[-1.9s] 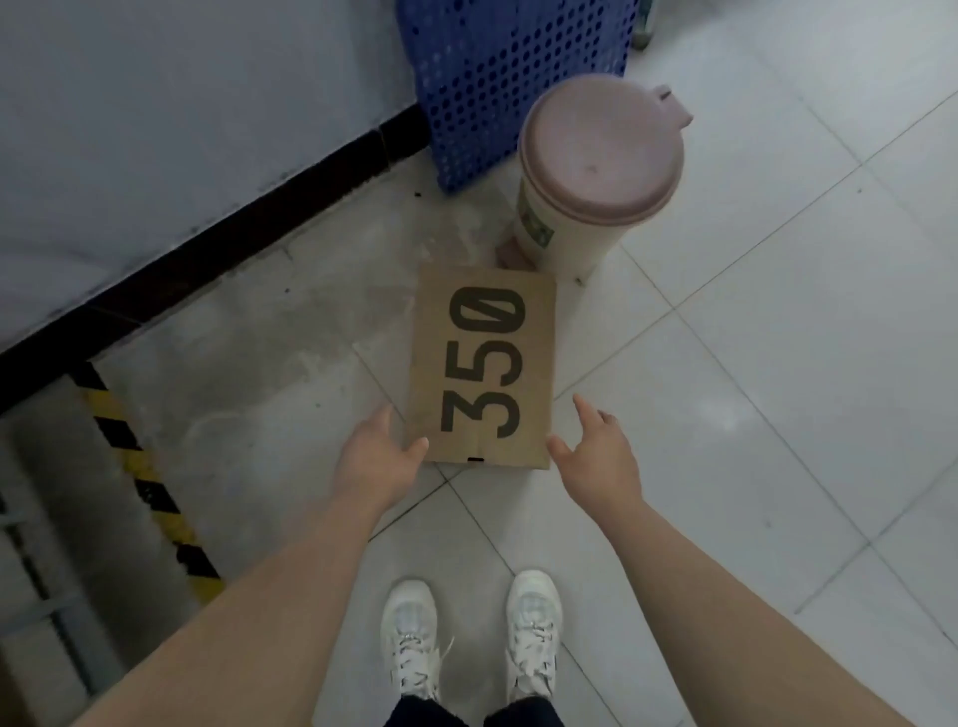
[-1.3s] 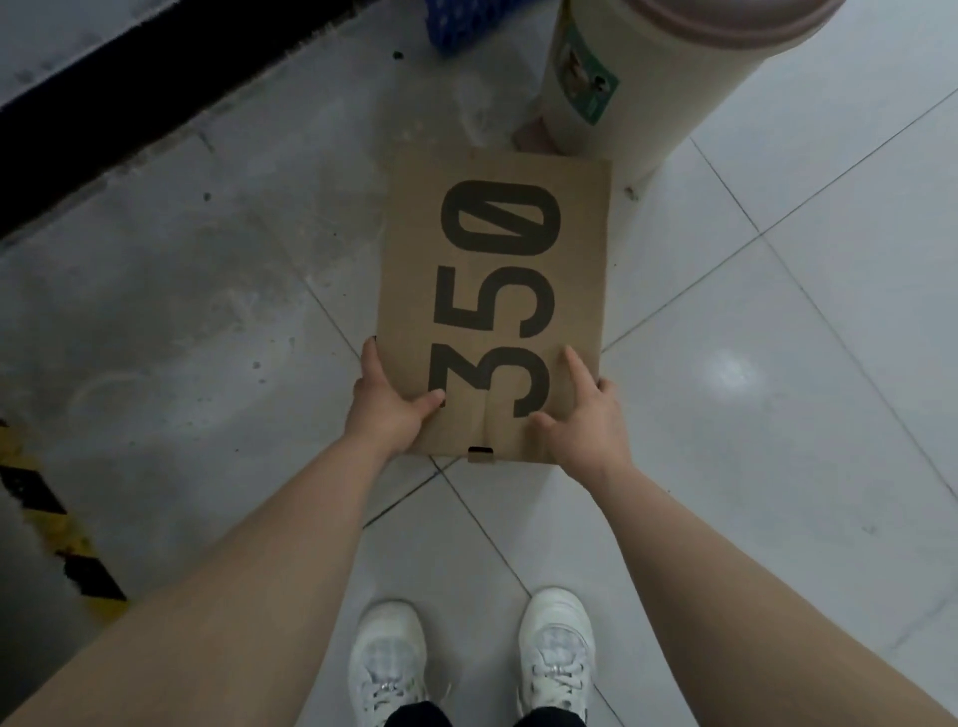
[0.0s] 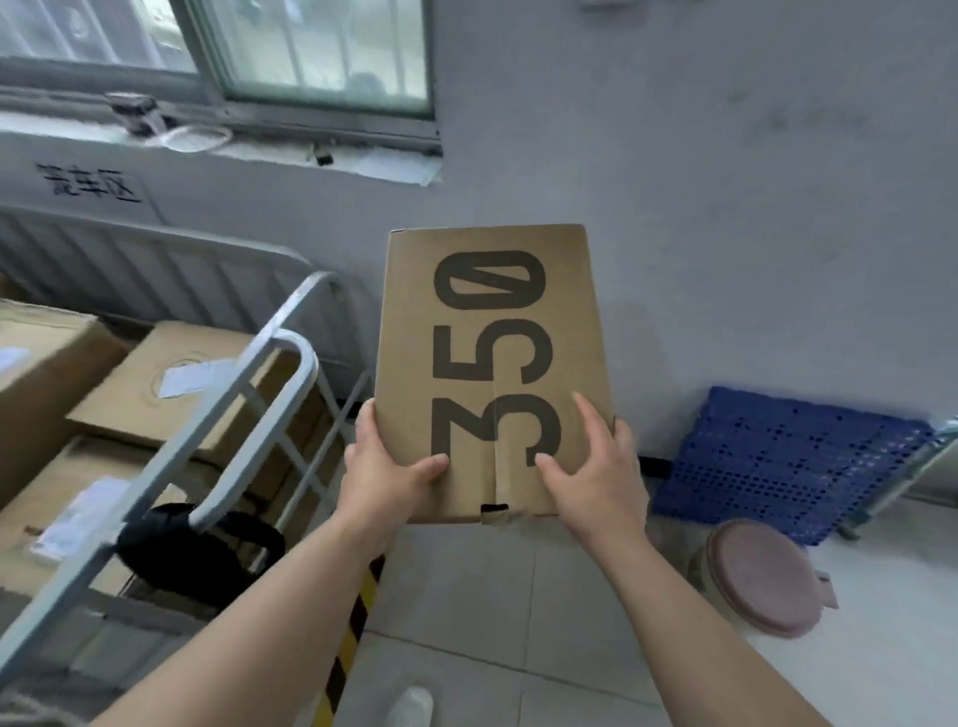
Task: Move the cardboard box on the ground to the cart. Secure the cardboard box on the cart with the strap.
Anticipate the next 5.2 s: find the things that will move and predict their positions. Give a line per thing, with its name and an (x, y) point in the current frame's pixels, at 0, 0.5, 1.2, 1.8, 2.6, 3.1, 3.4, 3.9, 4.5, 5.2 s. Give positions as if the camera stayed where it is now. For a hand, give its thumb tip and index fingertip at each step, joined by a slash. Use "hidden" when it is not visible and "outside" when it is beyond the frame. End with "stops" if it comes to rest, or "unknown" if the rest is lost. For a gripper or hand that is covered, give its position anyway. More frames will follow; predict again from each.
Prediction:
cardboard shoe box marked 350: (491, 367) (26, 297) outside (9, 475) (30, 487) (47, 487) stops
black strap with hooks: (187, 555) (187, 555) (187, 555) (187, 555) (187, 555) (187, 555) (187, 555) (187, 555) (187, 555) (235, 556)
left hand: (447, 451)/(374, 391) outside outside (16, 527)/outside (40, 541)/outside (60, 537)/outside outside outside (50, 508)/(66, 486) (157, 491)/(165, 485)
right hand: (539, 449)/(577, 386) (133, 355)/(159, 263) outside (66, 448)/(69, 411) (100, 460)/(99, 418) (118, 460)/(117, 420) (87, 423)/(94, 402) outside (140, 477)/(177, 446) (215, 487)/(237, 462)

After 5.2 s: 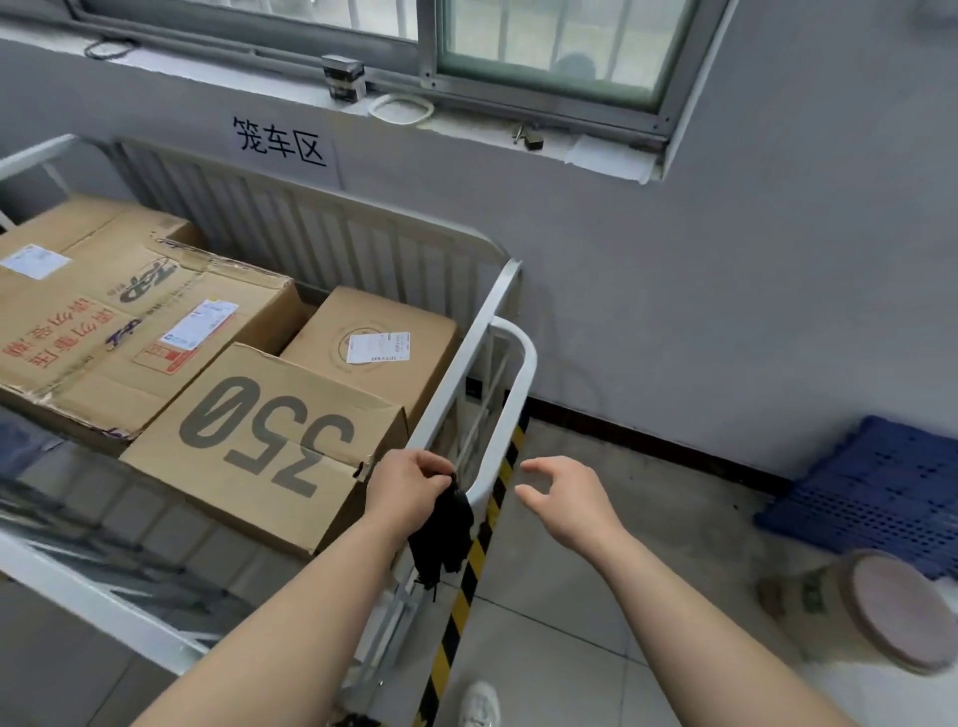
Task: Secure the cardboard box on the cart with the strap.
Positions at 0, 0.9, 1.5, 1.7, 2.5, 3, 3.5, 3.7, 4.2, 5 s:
black strap with hooks: (442, 528) (361, 269) (286, 289) (313, 262) (414, 344) (408, 349) (282, 351) (280, 333) (268, 400) (300, 326)
left hand: (447, 474)/(455, 469) (260, 231)/(268, 205) (54, 169)/(46, 143) (87, 184)/(92, 161) (364, 317)/(353, 340) (270, 238)/(273, 256) (186, 321)/(200, 342) (184, 274)/(185, 293) (180, 361)/(217, 367) (150, 191)/(164, 236)
right hand: (518, 481)/(520, 457) (397, 342)/(416, 299) (400, 379)/(398, 392) (442, 353)/(434, 357) (383, 321)/(379, 343) (455, 417)/(446, 446) (199, 309)/(203, 336) (195, 356)/(215, 397) (179, 364)/(192, 382) (343, 499)/(348, 511)

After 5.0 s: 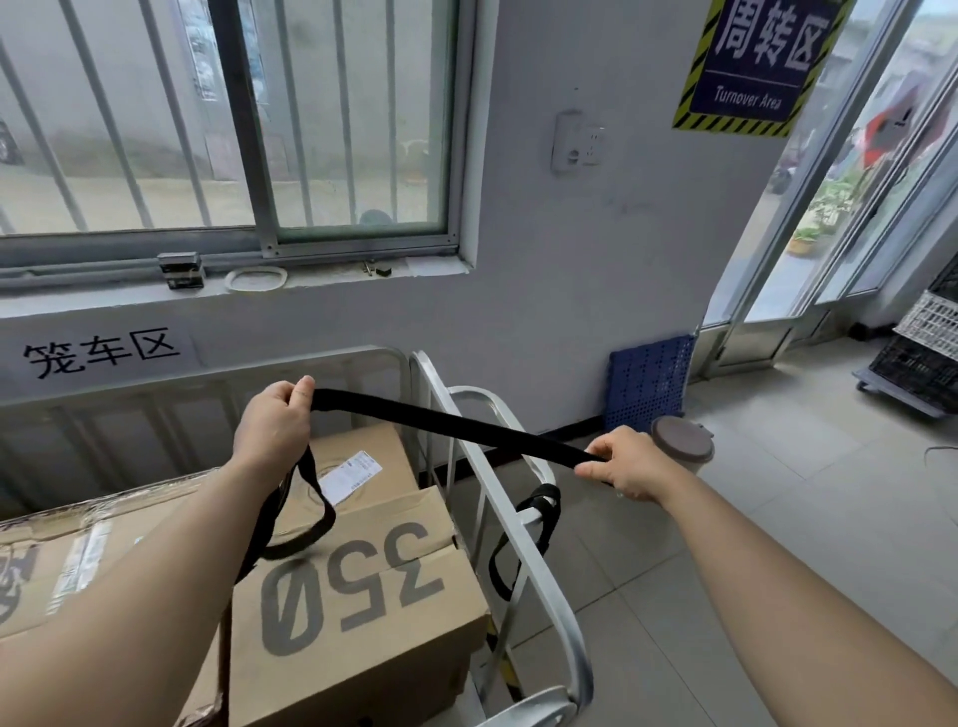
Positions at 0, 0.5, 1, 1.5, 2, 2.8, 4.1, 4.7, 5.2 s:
black strap with hooks: (434, 421) (321, 447) (261, 456) (272, 412) (294, 413) (308, 418) outside outside outside
left hand: (305, 374)/(309, 409) (239, 414)/(214, 442) (182, 416)/(173, 440) (189, 385)/(183, 406) (224, 385)/(220, 406) (252, 401)/(247, 424) outside outside outside
right hand: (575, 468)/(581, 472) (487, 457)/(484, 469) (418, 465)/(414, 447) (399, 403)/(400, 412) (414, 417)/(407, 417) (409, 403)/(414, 400) outside outside outside

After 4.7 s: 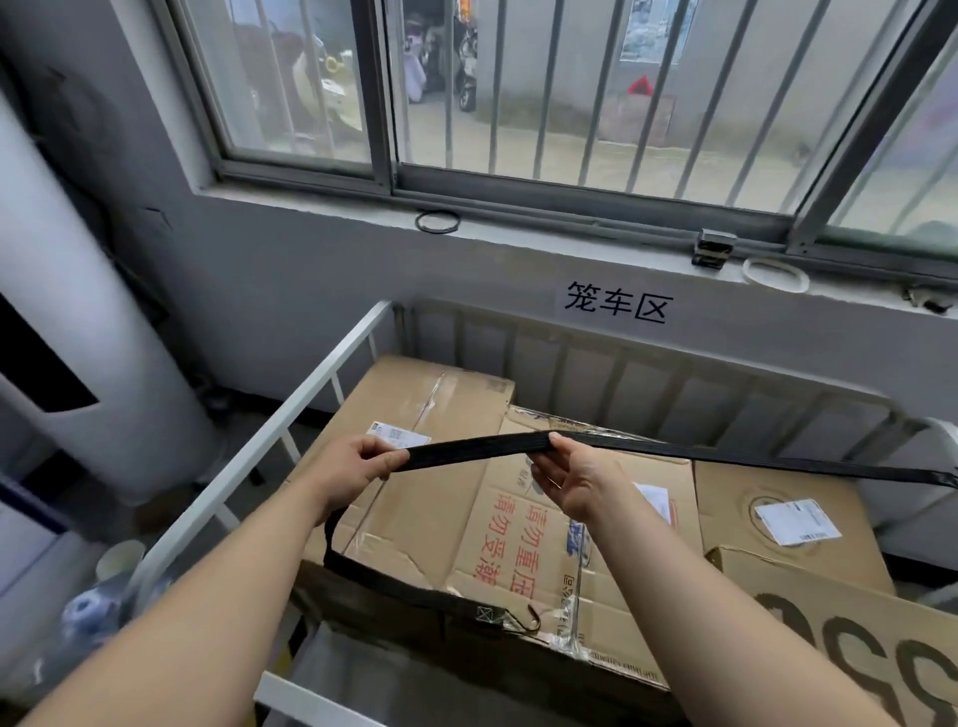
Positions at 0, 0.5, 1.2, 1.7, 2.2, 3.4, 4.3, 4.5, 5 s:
black strap with hooks: (516, 444) (411, 414) (414, 409) (385, 406) (384, 410) (394, 429) (382, 431) (355, 479) (497, 560)
left hand: (405, 453)/(402, 463) (319, 433)/(322, 425) (271, 400)/(272, 399) (291, 396)/(303, 405) (284, 402)/(265, 431) (234, 442)/(240, 465) (247, 452)/(237, 460) (281, 448)/(271, 441) (477, 551)/(481, 551)
right hand: (542, 439)/(540, 439) (400, 408)/(393, 417) (343, 403)/(342, 411) (328, 410)/(318, 417) (325, 417)/(312, 413) (300, 459)/(273, 470) (344, 477)/(347, 464) (421, 488)/(424, 474) (630, 593)/(632, 574)

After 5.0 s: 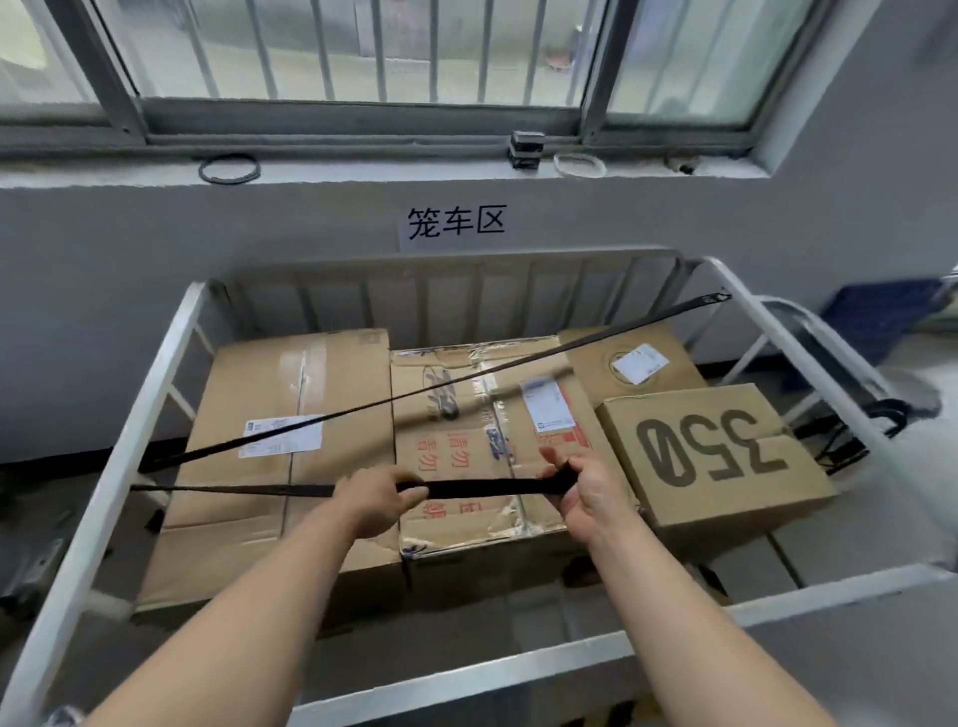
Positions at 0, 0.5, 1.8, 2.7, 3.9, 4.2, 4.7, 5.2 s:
black strap with hooks: (449, 489) (423, 485) (494, 502) (503, 546) (534, 540) (560, 554) (532, 543) (491, 552)
left hand: (428, 491)/(430, 489) (607, 478)/(613, 494) (708, 474)/(714, 487) (698, 534)/(694, 545) (757, 521)/(751, 530) (774, 544)/(768, 553) (722, 533)/(724, 542) (698, 548)/(694, 557)
right hand: (567, 461)/(561, 446) (638, 481)/(639, 457) (745, 487)/(752, 492) (726, 558)/(732, 557) (780, 542)/(783, 539) (799, 565)/(803, 564) (749, 554)/(755, 554) (722, 568)/(728, 566)

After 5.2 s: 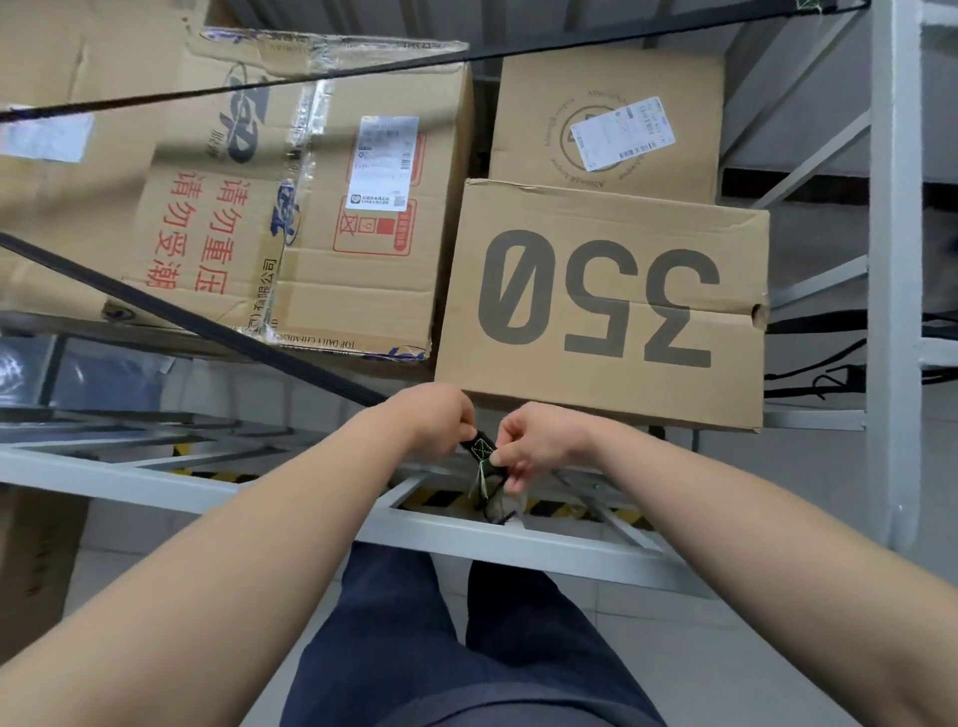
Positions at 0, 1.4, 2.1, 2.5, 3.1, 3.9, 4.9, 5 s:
black strap with hooks: (247, 345) (504, 51) stops
black strap with hooks: (838, 337) (838, 337) (838, 337) (838, 337) (924, 352) outside outside outside
left hand: (473, 426)/(471, 433) (433, 431)/(438, 431) (604, 304)/(601, 297) (841, 306)/(825, 287) (924, 288)/(895, 273) outside outside outside
right hand: (490, 458)/(500, 459) (507, 415)/(501, 411) (803, 377)/(803, 342) outside (941, 373)/(946, 365) unknown

